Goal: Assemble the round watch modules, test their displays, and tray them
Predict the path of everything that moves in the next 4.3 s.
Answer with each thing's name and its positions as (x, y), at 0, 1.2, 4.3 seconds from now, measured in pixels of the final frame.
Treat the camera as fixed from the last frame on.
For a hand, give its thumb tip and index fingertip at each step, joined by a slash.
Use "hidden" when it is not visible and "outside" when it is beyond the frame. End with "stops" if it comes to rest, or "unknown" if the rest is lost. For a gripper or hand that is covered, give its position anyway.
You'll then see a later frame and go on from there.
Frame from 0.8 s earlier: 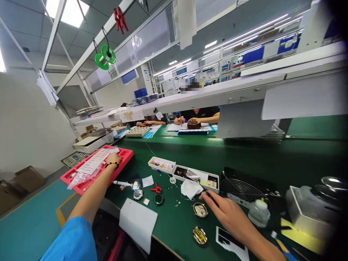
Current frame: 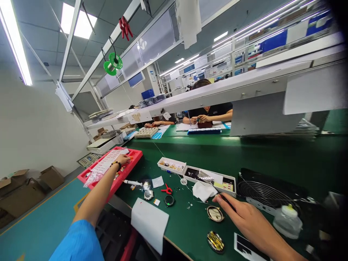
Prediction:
left hand: (132, 157)/(130, 157) (211, 206)/(203, 205) (126, 149)/(124, 150)
right hand: (221, 199)/(214, 199) (211, 201)/(212, 206) (212, 197)/(210, 197)

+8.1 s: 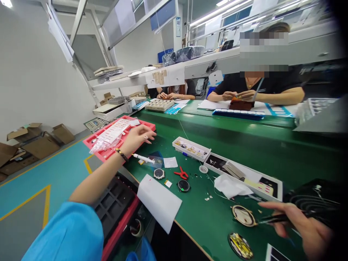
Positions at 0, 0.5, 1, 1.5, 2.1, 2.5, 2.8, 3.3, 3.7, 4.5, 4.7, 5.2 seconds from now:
black metal tweezers: hidden hidden hidden (311, 226) (304, 228) (303, 228) (303, 229) (302, 229) (297, 228) stops
left hand: (154, 133)/(152, 135) (243, 182)/(242, 182) unknown

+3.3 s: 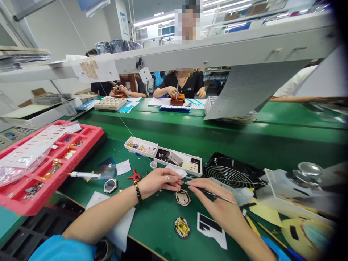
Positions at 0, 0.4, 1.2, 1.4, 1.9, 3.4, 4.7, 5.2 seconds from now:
black metal tweezers: (209, 193) (208, 193) (208, 193) (207, 192) (208, 194) (225, 195) (212, 189) (213, 190)
round black and yellow watch module: (182, 227) (182, 227) (182, 227) (182, 227) (182, 227) (181, 227) (181, 190) (184, 191)
left hand: (182, 178)/(180, 180) (182, 179)/(180, 180) (182, 179)/(180, 180) (182, 179)/(180, 180) (182, 179)/(180, 179) (182, 245)/(181, 219) (184, 191)/(187, 186) (181, 192)/(190, 186)
right hand: (191, 187)/(187, 186) (191, 188)/(188, 187) (190, 188)/(188, 186) (190, 188)/(188, 187) (191, 189)/(187, 186) (201, 184)/(199, 184) (194, 184)/(190, 185) (196, 185)/(191, 186)

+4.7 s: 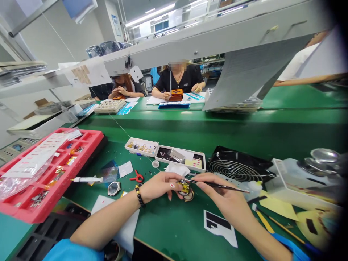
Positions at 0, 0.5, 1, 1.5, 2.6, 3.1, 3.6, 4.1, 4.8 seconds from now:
black metal tweezers: (216, 186) (217, 187) (217, 187) (216, 188) (216, 190) (221, 187) (219, 184) (192, 212) (195, 229)
round black and yellow watch module: (184, 188) (187, 189) (186, 188) (186, 188) (186, 188) (185, 183) (183, 178) (172, 164) (175, 164)
round rose-gold watch back cover: (188, 196) (188, 196) (188, 196) (188, 196) (188, 196) (188, 196) (188, 196) (188, 196) (184, 190)
left hand: (187, 190)/(190, 184) (184, 191)/(193, 183) (187, 189)/(194, 182) (187, 189)/(194, 183) (188, 192)/(192, 183) (188, 186)/(191, 179) (183, 177)/(184, 173) (171, 163)/(170, 157) (177, 167)/(172, 160)
right hand: (197, 182)/(193, 182) (199, 183)/(194, 183) (196, 184)/(193, 183) (195, 186)/(193, 186) (194, 189)/(193, 190) (199, 185)/(197, 185) (199, 180)/(195, 181) (196, 215)/(207, 231) (181, 193)/(184, 187)

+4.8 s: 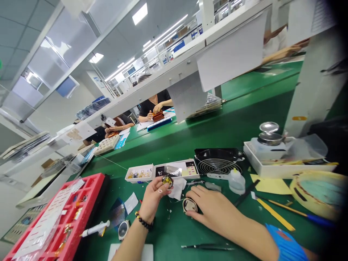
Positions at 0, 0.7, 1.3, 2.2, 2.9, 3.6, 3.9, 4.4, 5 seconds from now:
round black and yellow watch module: (167, 181) (169, 187) (168, 186) (179, 192) (182, 197) (183, 197) stops
round rose-gold watch back cover: (190, 206) (187, 191) (188, 194) (189, 186) (192, 192) (190, 193) (190, 193) (191, 196) (191, 197)
left hand: (170, 184)/(168, 178) (174, 187)/(174, 182) (171, 185)/(171, 183) (182, 200)/(183, 189) (185, 198)/(189, 194) (187, 199)/(192, 194) (187, 199)/(192, 194) (185, 199)/(190, 192) (183, 201)/(188, 195)
right hand: (190, 211)/(190, 203) (184, 190)/(184, 196) (186, 196)/(189, 198) (185, 190)/(186, 190) (186, 194)/(191, 195) (185, 193)/(191, 196) (186, 194)/(190, 198) stops

